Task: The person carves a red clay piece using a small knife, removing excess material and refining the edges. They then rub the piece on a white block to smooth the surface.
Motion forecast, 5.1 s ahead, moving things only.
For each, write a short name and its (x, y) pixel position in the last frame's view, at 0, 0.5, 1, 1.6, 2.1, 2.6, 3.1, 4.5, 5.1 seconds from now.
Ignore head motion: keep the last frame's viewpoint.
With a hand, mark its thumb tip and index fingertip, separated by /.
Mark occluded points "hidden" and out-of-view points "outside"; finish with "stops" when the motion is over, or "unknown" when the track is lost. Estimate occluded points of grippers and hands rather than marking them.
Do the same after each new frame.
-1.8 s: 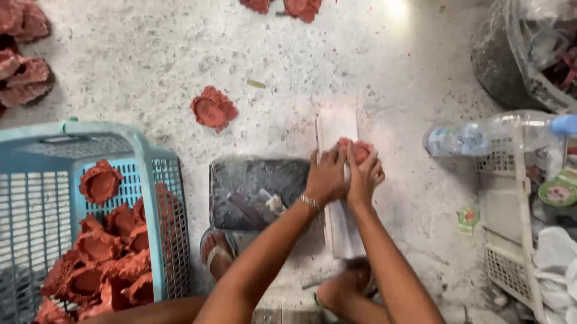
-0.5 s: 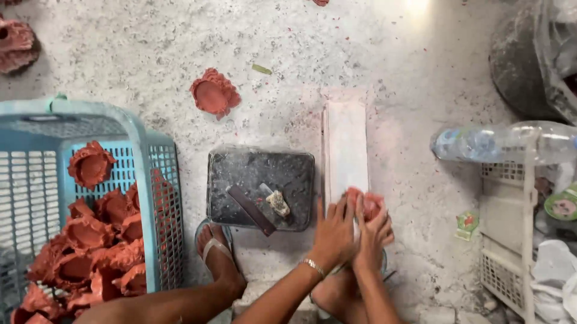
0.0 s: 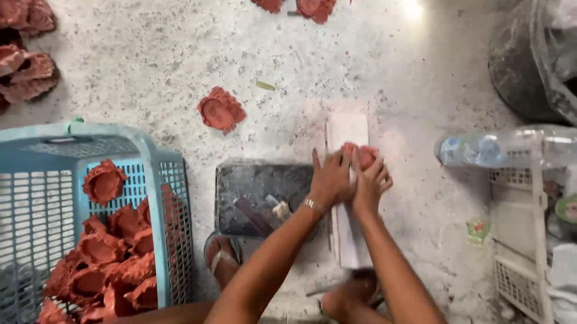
red clay piece: (359, 157) (361, 162) (362, 190) (350, 134) (348, 211) (367, 226) (367, 137) (369, 234) (363, 159)
left hand: (354, 178)/(348, 155) (363, 178)/(349, 157) (364, 206)/(355, 177) (348, 144)/(340, 128) (334, 213)/(331, 197) (354, 223)/(350, 219) (352, 137)/(353, 136) (355, 236)/(353, 236) (348, 158)/(346, 160)
right hand: (354, 175)/(355, 151) (352, 173)/(369, 161) (354, 188)/(373, 183) (340, 138)/(360, 129) (344, 235)/(349, 188) (353, 237)/(357, 211) (352, 147)/(359, 125) (356, 247)/(360, 224) (348, 171)/(355, 149)

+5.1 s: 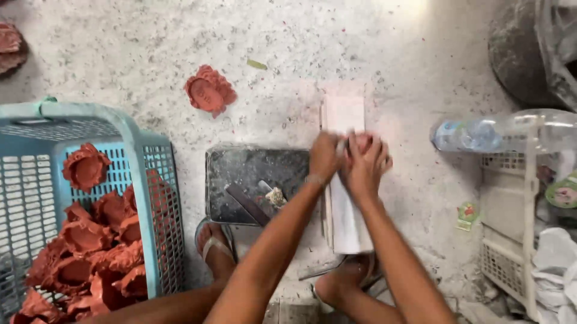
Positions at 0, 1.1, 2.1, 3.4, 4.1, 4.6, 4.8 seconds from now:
red clay piece: (360, 148) (363, 226) (343, 152) (361, 206) (354, 153) (356, 145) (354, 109)
left hand: (345, 146)/(343, 148) (348, 224)/(347, 222) (341, 170)/(330, 168) (351, 214)/(347, 206) (337, 160)/(335, 155) (341, 148)/(339, 145) (338, 114)/(336, 108)
right hand: (344, 159)/(352, 137) (347, 235)/(356, 210) (341, 169)/(341, 135) (345, 221)/(353, 198) (339, 173)/(342, 147) (341, 159)/(345, 135) (341, 123)/(343, 99)

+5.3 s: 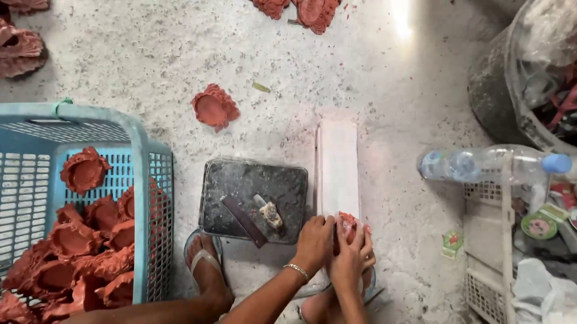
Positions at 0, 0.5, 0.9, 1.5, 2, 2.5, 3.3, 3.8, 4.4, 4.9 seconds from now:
red clay piece: (348, 228) (342, 149) (346, 227) (338, 163) (340, 177) (332, 165) (341, 191) (335, 166) (335, 166) (338, 145)
left hand: (328, 230)/(330, 222) (328, 155)/(327, 146) (329, 228)/(329, 224) (323, 173)/(321, 167) (327, 185)/(325, 180) (325, 180)/(319, 182) (328, 198)/(331, 191) (327, 176)/(327, 166) (327, 170)/(325, 169) (326, 155)/(320, 148)
right hand: (332, 243)/(337, 215) (329, 160)/(333, 140) (331, 239)/(335, 217) (326, 184)/(328, 159) (331, 194)/(330, 170) (328, 187)/(351, 152) (329, 206)/(336, 183) (323, 182)/(330, 159) (322, 186)/(328, 166) (324, 165)/(329, 139)

